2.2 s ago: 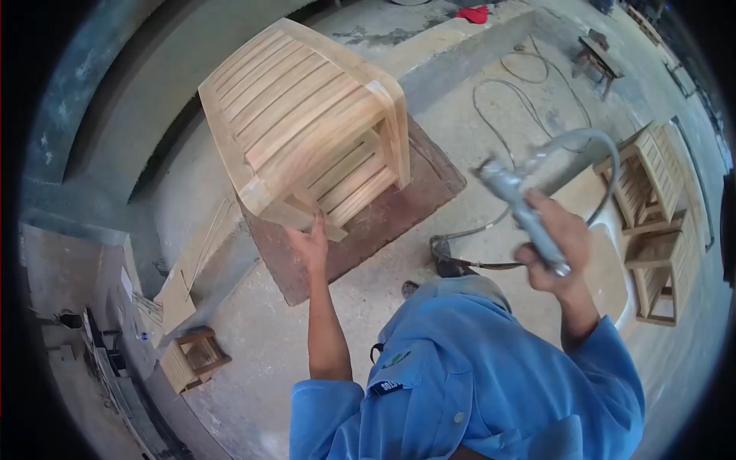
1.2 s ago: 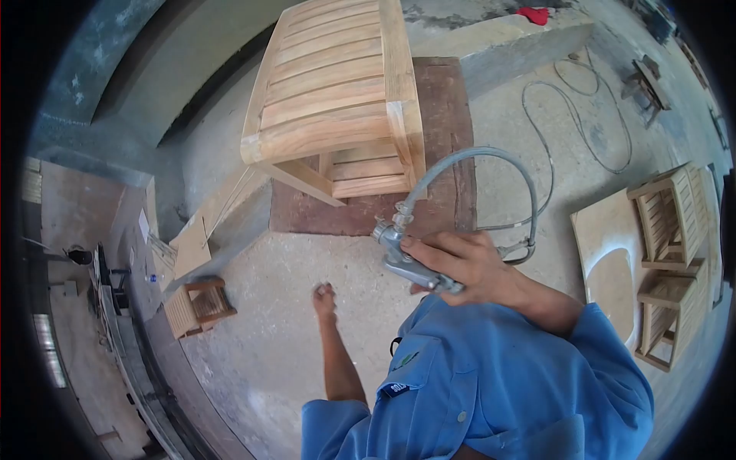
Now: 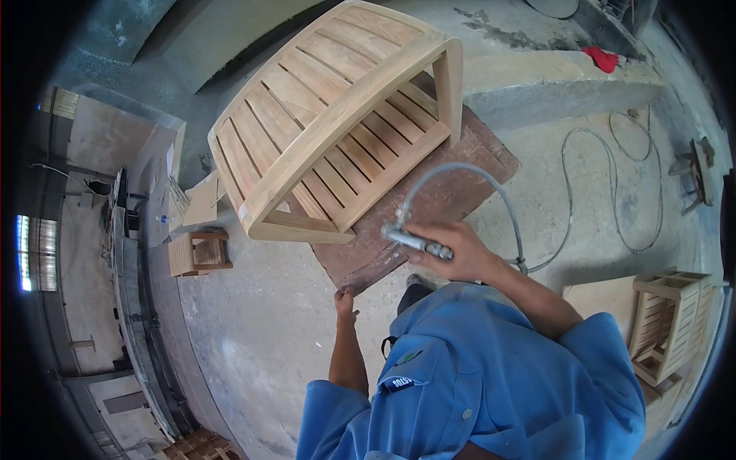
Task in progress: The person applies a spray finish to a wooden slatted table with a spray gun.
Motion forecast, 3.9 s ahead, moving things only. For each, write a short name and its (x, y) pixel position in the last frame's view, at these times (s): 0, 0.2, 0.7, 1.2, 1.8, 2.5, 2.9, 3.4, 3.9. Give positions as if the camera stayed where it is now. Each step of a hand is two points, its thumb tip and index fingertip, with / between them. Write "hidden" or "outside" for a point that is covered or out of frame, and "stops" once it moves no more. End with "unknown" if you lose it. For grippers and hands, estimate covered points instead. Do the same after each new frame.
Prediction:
slatted wooden table: (339, 124) (340, 117) (331, 114) (330, 107) (289, 106) (293, 133) (289, 131) (297, 108) (321, 24)
metal spray gun with hose: (414, 242) (384, 205) (461, 198) (551, 134) outside (287, 111) outside outside outside
brown square turntable board: (403, 190) (402, 188) (390, 182) (389, 179) (380, 162) (366, 183) (369, 184) (397, 177) (400, 147)
left hand: (351, 288)/(343, 288) (355, 287)/(344, 287) (328, 279)/(322, 283) (262, 231)/(270, 214) (309, 225)/(292, 227) (353, 217)/(327, 217) (340, 221)/(313, 220) (318, 223)/(306, 226) (243, 232)/(236, 238)
right hand: (416, 260)/(407, 225) (384, 226)/(376, 190) (451, 224)/(453, 189) (558, 155)/(555, 121) outside (291, 161)/(291, 97) outside outside outside

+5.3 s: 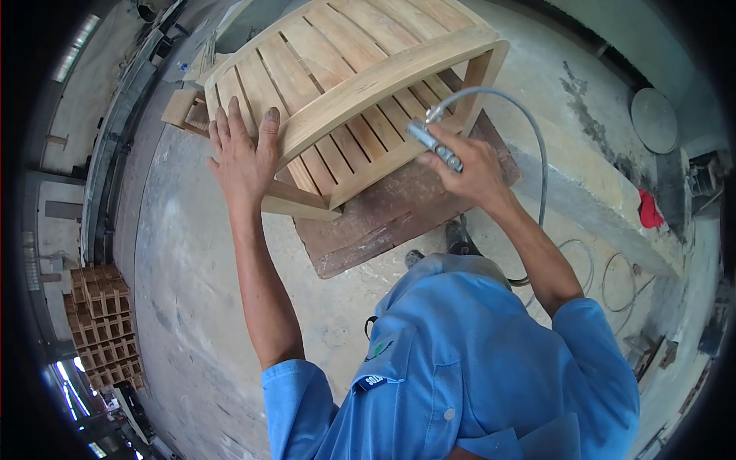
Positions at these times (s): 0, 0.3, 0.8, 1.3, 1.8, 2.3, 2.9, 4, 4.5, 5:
slatted wooden table: (351, 98) (348, 81) (365, 75) (356, 88) (357, 97) (347, 102) (336, 91) (172, 364) (159, 369) (148, 393)
metal spray gun with hose: (434, 144) (481, 142) hidden hidden hidden hidden hidden hidden hidden hidden
left hand: (277, 115)/(231, 101) (258, 122)/(221, 108) (245, 129)/(213, 129) (243, 136)/(226, 168) (249, 141)/(234, 170) (270, 199)/(259, 192) (312, 185)/(290, 185) (169, 387)/(178, 384) (169, 391)/(175, 393) (157, 406)/(160, 407)
right hand: (424, 164)/(430, 132) (476, 152)/(479, 121) unknown

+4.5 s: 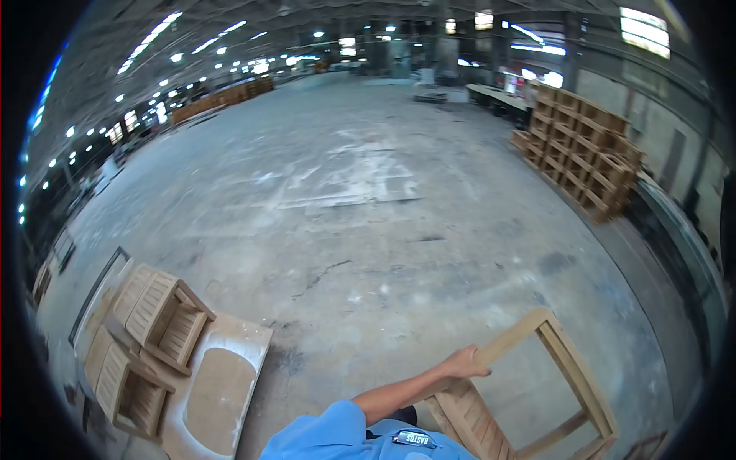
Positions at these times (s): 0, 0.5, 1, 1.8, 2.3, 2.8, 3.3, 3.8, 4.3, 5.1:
slatted wooden table: (523, 397) (528, 259) (526, 192) (517, 147) (510, 133) (509, 124) (504, 117) (502, 112) (505, 111) (517, 111)
left hand: (491, 367)/(483, 354) (502, 241)/(496, 235) (500, 178)/(496, 176) (499, 134)/(497, 135) (496, 123)/(495, 124) (494, 116)/(493, 117) (493, 108)/(492, 109) (493, 105)/(491, 106) (498, 104)/(497, 105) (510, 106)/(510, 106)

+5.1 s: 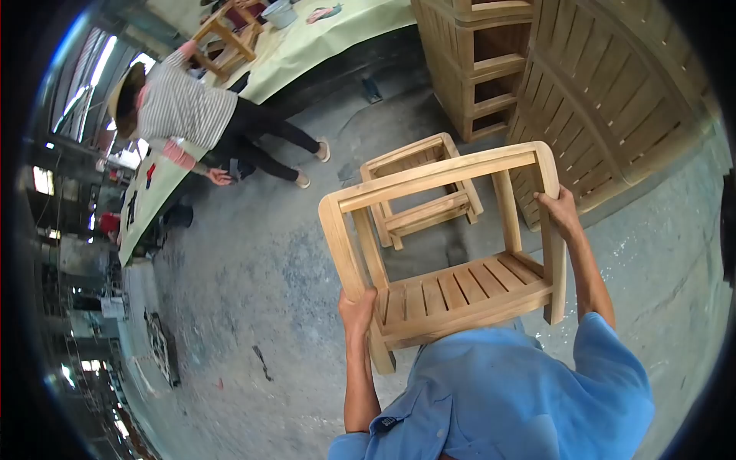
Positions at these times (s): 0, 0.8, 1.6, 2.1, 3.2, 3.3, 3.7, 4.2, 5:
slatted wooden table: (446, 253) (415, 164) (414, 169) (414, 169) hidden hidden hidden hidden hidden
left hand: (370, 289)/(364, 285) (359, 182)/(356, 185) (354, 196)/(341, 202) (395, 305)/(388, 304) (618, 296)/(614, 297) (645, 294)/(641, 291) (702, 340)/(702, 334) (700, 348)/(699, 347) unknown
right hand: (536, 194)/(541, 187) (455, 123)/(464, 122) (480, 138)/(492, 140) (545, 371)/(541, 379) (577, 437)/(571, 437) (583, 433)/(576, 433) (622, 426)/(617, 427) (650, 444)/(644, 447) unknown

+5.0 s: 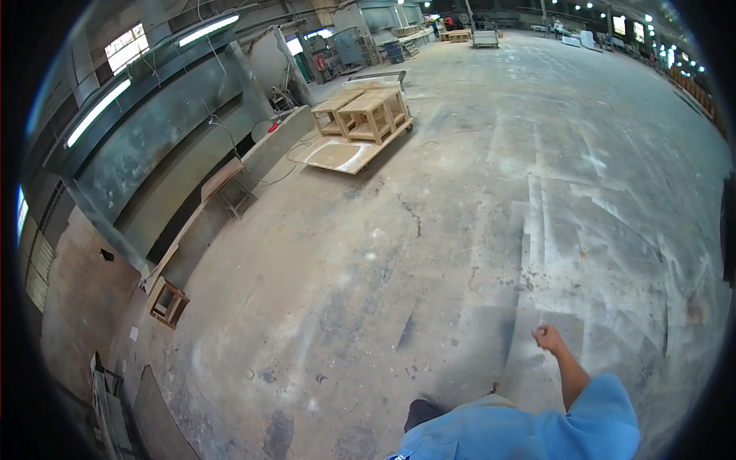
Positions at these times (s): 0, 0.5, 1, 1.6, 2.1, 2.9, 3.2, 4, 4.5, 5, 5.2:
slatted wooden table: (374, 116) (374, 116) (374, 116) (374, 116) (374, 116) (374, 116) (371, 121) (344, 135) (346, 138) (297, 142) (272, 143)
left hand: (370, 438)/(374, 441) (303, 313)/(306, 315) (300, 243)/(301, 245) (284, 185)/(284, 188) (279, 180)/(279, 183) (268, 157)/(267, 160) (268, 151)/(267, 154) (320, 129)/(318, 132) (318, 126)/(318, 132) (266, 136)/(267, 140) (243, 139)/(241, 143)
right hand: (533, 336)/(538, 334) (468, 325)/(475, 333) (409, 182)/(415, 184) (379, 201)/(380, 206) (341, 132)/(346, 134) (350, 125)/(352, 130) (362, 111)/(365, 117) (337, 128)/(336, 132) (361, 120)/(363, 127) (308, 117)/(314, 121) (285, 116)/(288, 119)

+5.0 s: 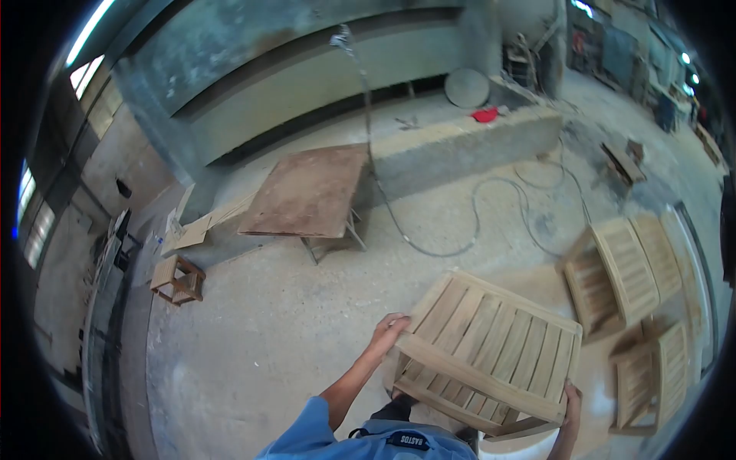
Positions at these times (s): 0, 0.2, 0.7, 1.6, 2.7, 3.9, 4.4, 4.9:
metal spray gun with hose: (343, 41) (343, 41) (343, 41) (343, 41) (343, 29) (269, 87) (283, 108) (295, 151)
slatted wooden table: (485, 356) (416, 297) (291, 172) (273, 134) (272, 112) (259, 119) (259, 117) (273, 120)
left hand: (408, 320)/(408, 318) (311, 278)/(311, 268) (202, 192)/(204, 186) (223, 160)/(229, 158) (230, 169)/(235, 171) (238, 174)/(240, 178) (224, 189)/(222, 194) (250, 143)/(236, 146)
right hand: (569, 381)/(566, 382) (531, 310)/(530, 307) (384, 135)/(376, 141) (314, 124)/(318, 125) (343, 35)/(341, 26) (270, 95)/(269, 87) (288, 115)/(282, 110) (297, 159)/(292, 152)

